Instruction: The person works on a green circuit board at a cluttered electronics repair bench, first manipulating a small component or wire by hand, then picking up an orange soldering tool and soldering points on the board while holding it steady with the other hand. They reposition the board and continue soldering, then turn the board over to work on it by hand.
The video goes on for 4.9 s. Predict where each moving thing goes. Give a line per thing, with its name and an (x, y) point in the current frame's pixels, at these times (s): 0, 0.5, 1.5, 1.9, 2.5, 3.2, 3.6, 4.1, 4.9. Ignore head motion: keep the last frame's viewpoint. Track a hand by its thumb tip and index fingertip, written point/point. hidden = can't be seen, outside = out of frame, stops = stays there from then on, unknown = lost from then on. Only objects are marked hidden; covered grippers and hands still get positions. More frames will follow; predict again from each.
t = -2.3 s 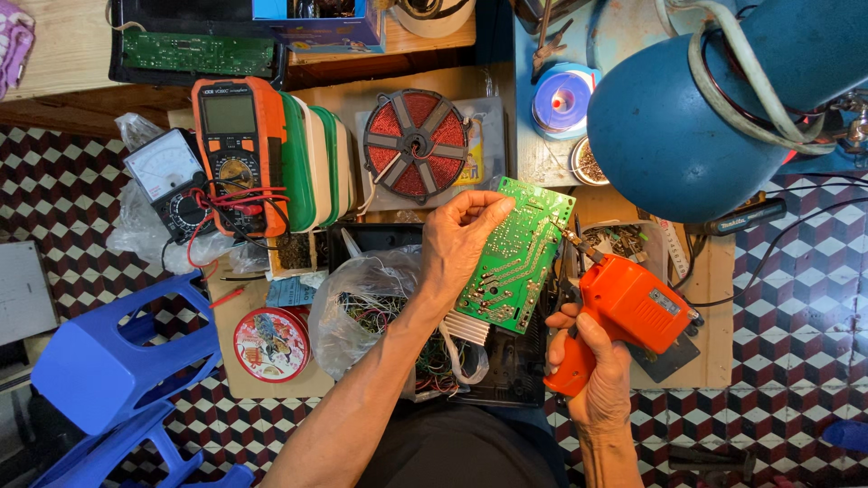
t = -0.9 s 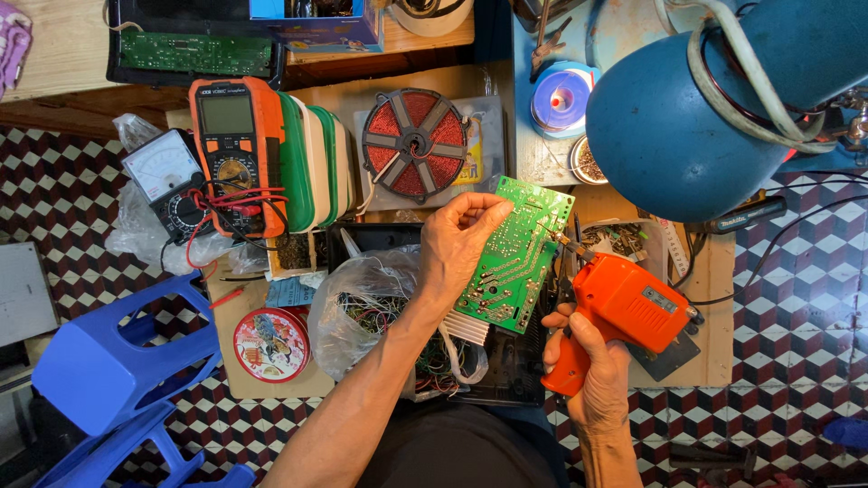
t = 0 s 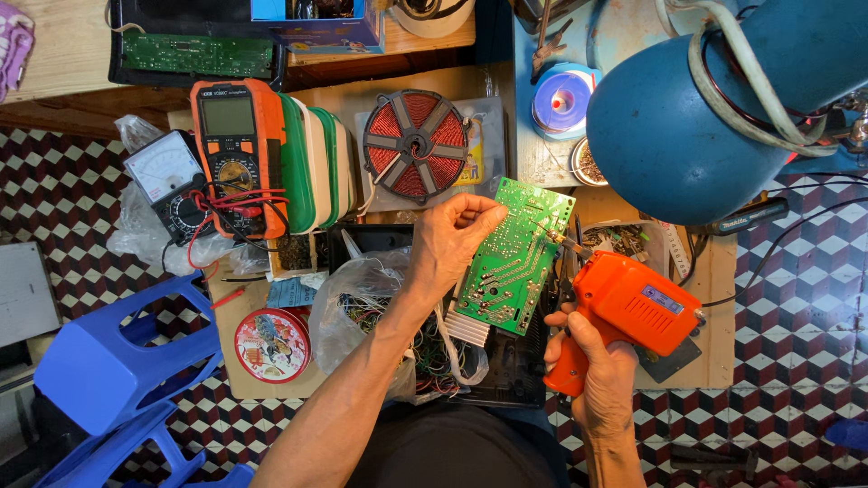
left hand: (500, 212)/(498, 212) (506, 210)/(502, 208) (508, 197)/(504, 201) (508, 196)/(503, 200) (506, 199)/(503, 203) (508, 199)/(502, 202) (510, 200)/(506, 202) (513, 207)/(505, 206) (510, 218)/(501, 217)

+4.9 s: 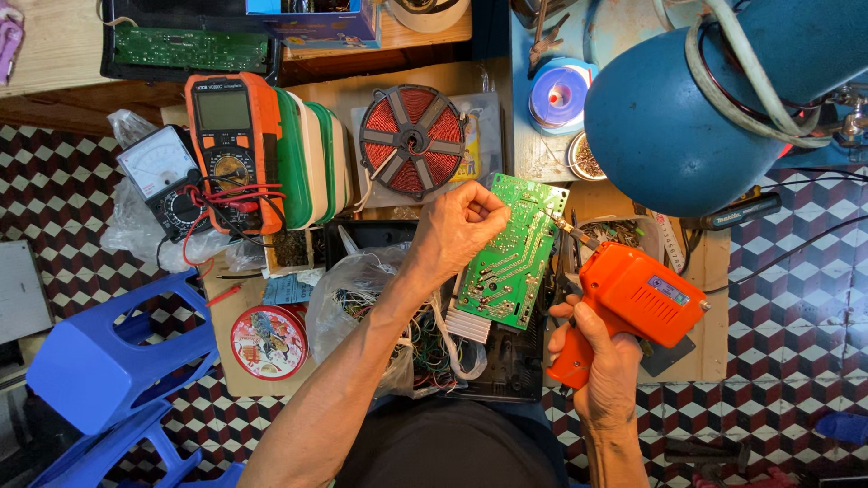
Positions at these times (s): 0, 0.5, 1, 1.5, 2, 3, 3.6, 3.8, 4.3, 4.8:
right hand: (582, 309)/(575, 298) (575, 310)/(568, 300) (571, 308)/(567, 299) (569, 306)/(565, 299) stops

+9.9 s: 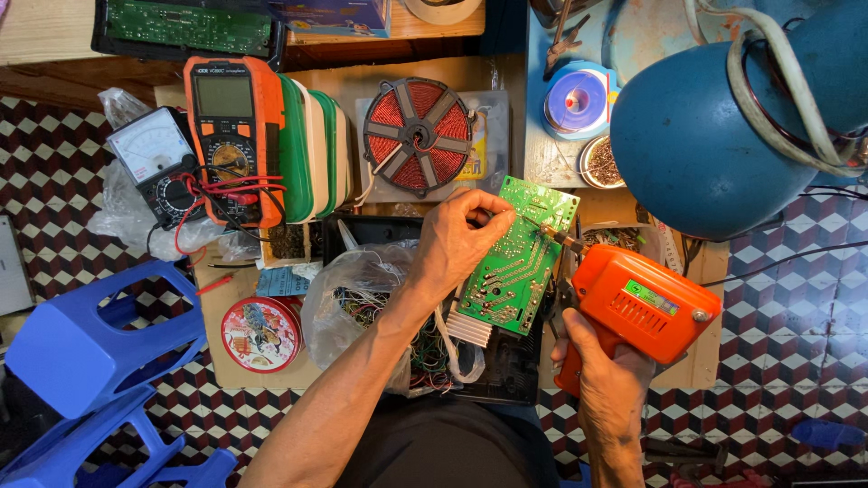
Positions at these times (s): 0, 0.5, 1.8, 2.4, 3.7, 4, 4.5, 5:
orange soldering gun: (637, 306) (638, 308) (697, 290) (698, 288) (696, 285) (697, 286) (697, 286) (714, 302)
left hand: (511, 217)/(504, 210) (510, 217)/(503, 211) (588, 172)/(579, 169) (594, 170)/(581, 167) (591, 169)/(579, 167) (591, 170)/(579, 166) (591, 170)/(579, 166) (563, 183)/(557, 178)
right hand: (570, 314)/(583, 305) (570, 314)/(586, 299) (631, 277)/(642, 269) (626, 279)/(638, 271) (625, 279)/(633, 269) (625, 277)/(636, 267) (626, 278)/(635, 267) (641, 294)/(649, 279)

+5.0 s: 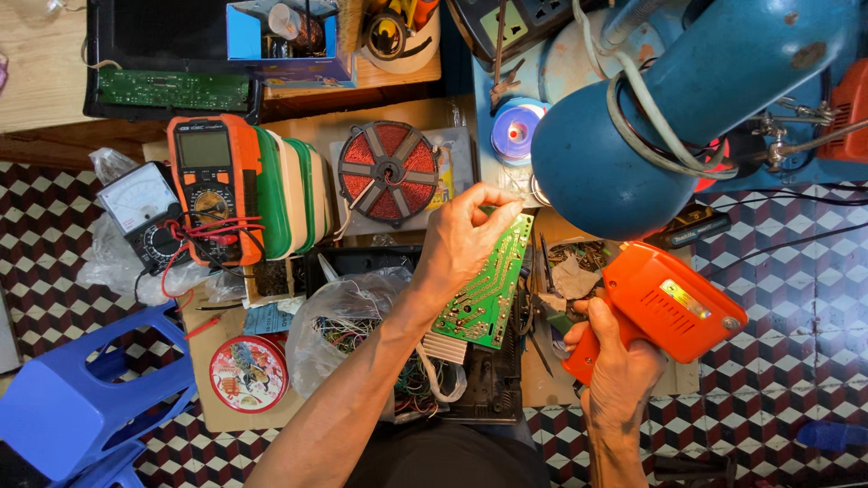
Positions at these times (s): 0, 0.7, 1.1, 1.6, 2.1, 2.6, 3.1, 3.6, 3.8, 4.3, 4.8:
orange soldering gun: (659, 306) (638, 321) (609, 323) (600, 318) (593, 310) (594, 309) (591, 307) stops
left hand: (515, 208)/(512, 204) (487, 217)/(489, 214) (469, 232)/(467, 227) stops
right hand: (596, 304)/(603, 290) (574, 319)/(583, 303) (548, 329)/(560, 313) (539, 329)/(553, 316) (533, 323)/(549, 307) stops

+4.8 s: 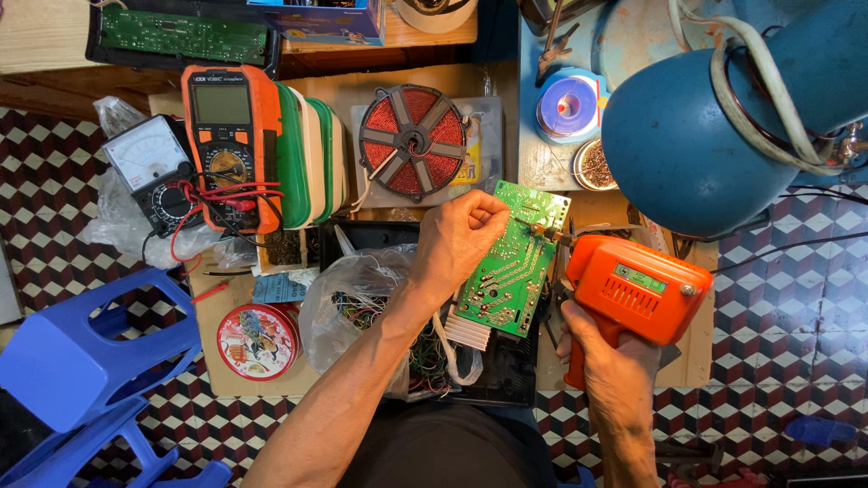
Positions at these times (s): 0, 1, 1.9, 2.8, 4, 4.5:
orange soldering gun: (629, 294) (635, 297) (655, 309) (668, 323) (707, 342) (699, 362)
right hand: (569, 309)/(580, 301) (574, 310)/(583, 301) (590, 314)/(591, 312) (607, 328)/(612, 315) (655, 339)/(643, 332) (680, 355)/(659, 345)

